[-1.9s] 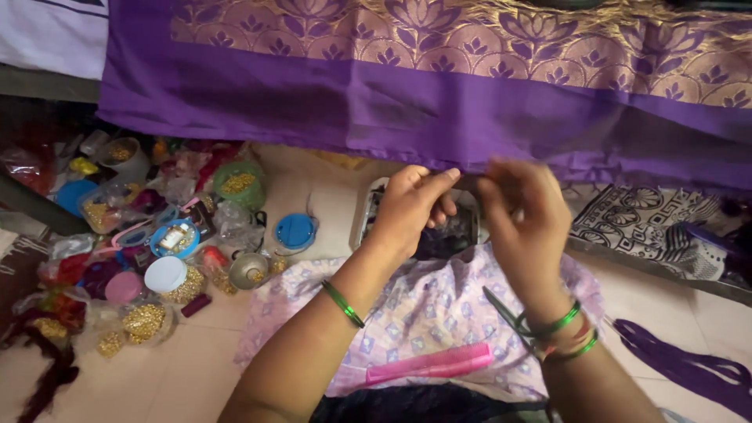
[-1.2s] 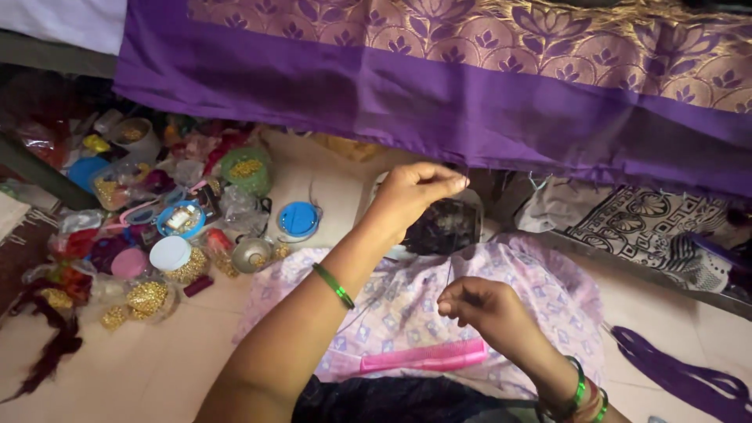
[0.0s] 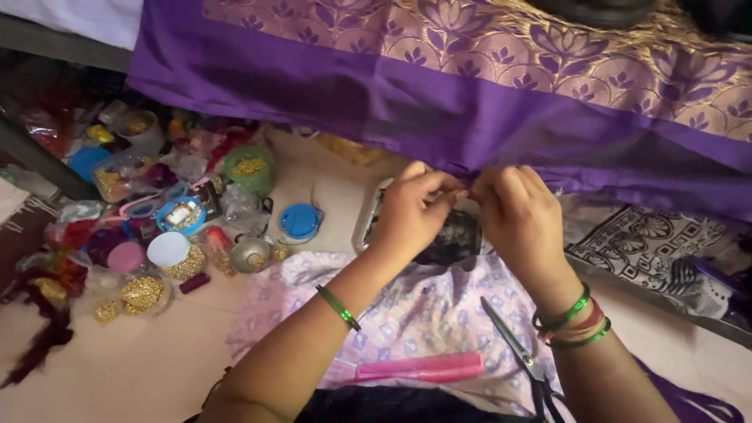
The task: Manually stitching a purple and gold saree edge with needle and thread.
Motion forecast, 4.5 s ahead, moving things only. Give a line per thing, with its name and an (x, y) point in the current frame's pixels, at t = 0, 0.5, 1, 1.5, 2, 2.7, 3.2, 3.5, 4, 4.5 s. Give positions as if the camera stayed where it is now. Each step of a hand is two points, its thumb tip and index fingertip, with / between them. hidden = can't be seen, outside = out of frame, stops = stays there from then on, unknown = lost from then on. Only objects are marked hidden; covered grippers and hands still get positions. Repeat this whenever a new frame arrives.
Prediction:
sewing needle with purple thread: (466, 188) (494, 185) (456, 218) (479, 239) (565, 283) (498, 354) (460, 203) (484, 200) (480, 206) (489, 210)
left hand: (463, 193)/(461, 189) (457, 190)/(453, 188) (457, 188)/(455, 192) (458, 189)/(455, 189) (460, 191)/(463, 192) (447, 176)/(447, 176) (453, 207)/(456, 211) (469, 204)/(477, 202) (462, 208)/(460, 201) (481, 210)/(484, 203)
right hand: (482, 185)/(486, 184) (503, 184)/(510, 181) (458, 225)/(462, 223) (496, 265)/(492, 252) (619, 327)/(610, 335) (523, 363)/(515, 364) (474, 195)/(463, 198) (486, 216)/(483, 201) (497, 211)/(498, 218) (492, 225)/(488, 209)

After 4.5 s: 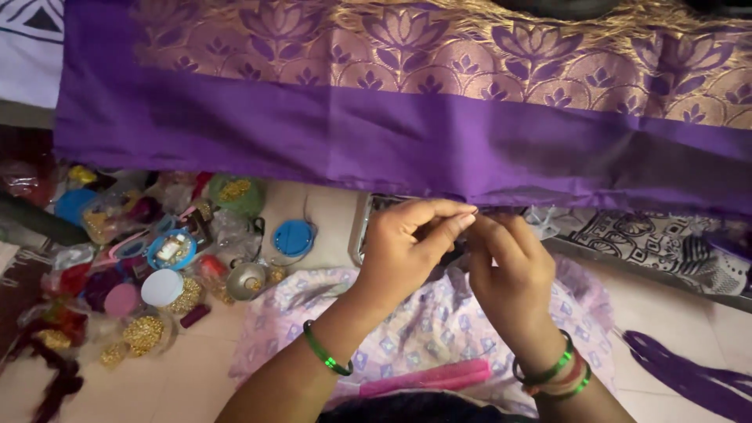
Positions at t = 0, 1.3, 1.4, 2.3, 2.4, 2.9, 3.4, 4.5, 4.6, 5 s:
sewing needle with purple thread: (474, 216) (455, 228) (455, 230) (461, 239) (468, 241) (461, 228) (441, 219) (453, 228) (454, 226) (478, 250)
left hand: (464, 217)/(467, 210) (448, 230)/(443, 224) (449, 233)/(443, 227) (450, 237)/(445, 236) (454, 239)/(453, 235) (452, 242)/(456, 225) (441, 226)/(435, 226) (434, 224)/(429, 229) (433, 221)/(429, 226) (446, 205)/(441, 209)
right hand: (479, 230)/(472, 215) (464, 236)/(465, 225) (463, 235)/(465, 227) (468, 248)/(473, 243) (471, 249)/(476, 243) (472, 232)/(475, 225) (456, 228)/(451, 215) (475, 228)/(471, 226) (474, 233)/(470, 228) (538, 385)/(541, 366)

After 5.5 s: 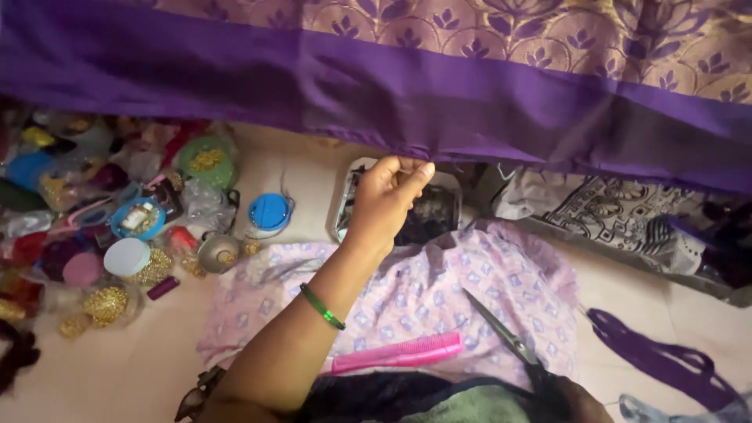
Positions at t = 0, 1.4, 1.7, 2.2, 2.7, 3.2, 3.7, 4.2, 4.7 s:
sewing needle with purple thread: hidden (499, 300) (484, 265) (439, 181) (434, 180) (434, 179) (443, 172) (431, 155) (448, 208)
left hand: (430, 170)/(428, 171) (501, 293)/(502, 293) (463, 276)/(464, 276) (430, 160)/(422, 175) (433, 164)/(430, 178) (432, 162)/(427, 182) (434, 163)/(434, 178) (423, 152)/(425, 168) (429, 172)/(430, 170)
right hand: (548, 401)/(552, 380) (501, 317)/(484, 295) (544, 254)/(532, 242) (470, 180)/(461, 172) (444, 185)/(435, 173) (444, 186)/(439, 176) (449, 178)/(453, 170) (445, 164)/(441, 161) (440, 236)/(435, 233)

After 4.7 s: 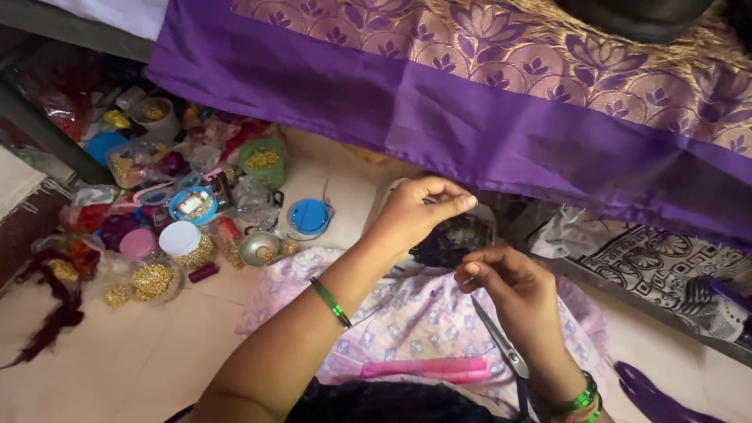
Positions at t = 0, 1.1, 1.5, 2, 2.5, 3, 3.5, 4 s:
sewing needle with purple thread: (484, 239) (489, 211) (462, 191) (471, 197) (473, 196) (474, 195) (472, 198) (479, 209)
left hand: (469, 200)/(470, 199) (470, 210)/(473, 214) (465, 212)/(463, 204) (455, 219)/(468, 199) (462, 206)/(467, 196) (459, 216)/(470, 197) (465, 214)/(472, 195) (465, 202)/(465, 204)
right hand: (473, 265)/(468, 261) (505, 216)/(508, 204) (489, 207)/(475, 186) (490, 213)/(478, 194) (489, 202)/(489, 194) (487, 208)/(484, 197) (480, 208)/(480, 198) (498, 213)/(501, 213)

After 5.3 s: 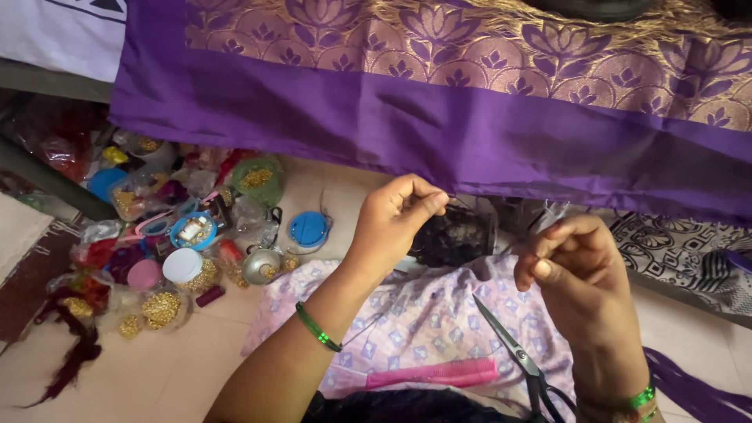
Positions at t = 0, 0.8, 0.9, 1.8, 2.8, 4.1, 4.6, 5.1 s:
sewing needle with purple thread: (499, 237) (490, 264) (481, 267) (465, 222) (443, 213) (456, 231) (461, 241) (454, 226)
left hand: (442, 197)/(441, 201) (434, 184)/(425, 190) (433, 186)/(427, 191) (451, 228)/(457, 222) (440, 221)/(435, 216) (434, 229)/(433, 233) (443, 250)/(456, 230) (446, 232)/(442, 226)
right hand: (542, 267)/(557, 238) (526, 304)/(553, 268) (511, 305)/(533, 274) (468, 230)/(471, 227) (462, 224)/(448, 209) (482, 234)/(475, 232) (462, 255)/(467, 247) (474, 228)/(478, 215)

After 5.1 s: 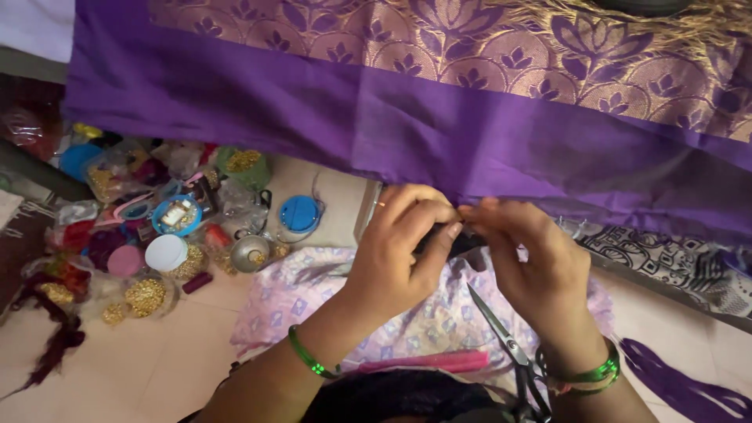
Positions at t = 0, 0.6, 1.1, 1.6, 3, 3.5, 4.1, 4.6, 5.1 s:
black-handled metal scissors: (513, 347) (513, 347) (513, 347) (513, 347) (563, 326) (528, 287) (523, 361) (524, 354) (533, 358)
sewing needle with purple thread: (462, 220) (452, 210) (458, 225) (455, 221) (449, 182) (438, 189) (469, 233) (334, 184) (301, 197)
left hand: (453, 226)/(450, 219) (451, 223)/(446, 217) (452, 227)/(445, 227) (432, 216)/(430, 221) (451, 185)/(449, 186) (440, 190)/(438, 192) (465, 229)/(466, 229) (338, 182)/(336, 180) (300, 194)/(298, 192)
right hand: (483, 221)/(489, 209) (466, 219)/(464, 205) (467, 235)/(467, 226) (488, 222)/(478, 221) (557, 386)/(570, 372) (529, 347)/(542, 326) (544, 389)/(537, 363) (544, 383)/(534, 369) (550, 390)/(547, 371)

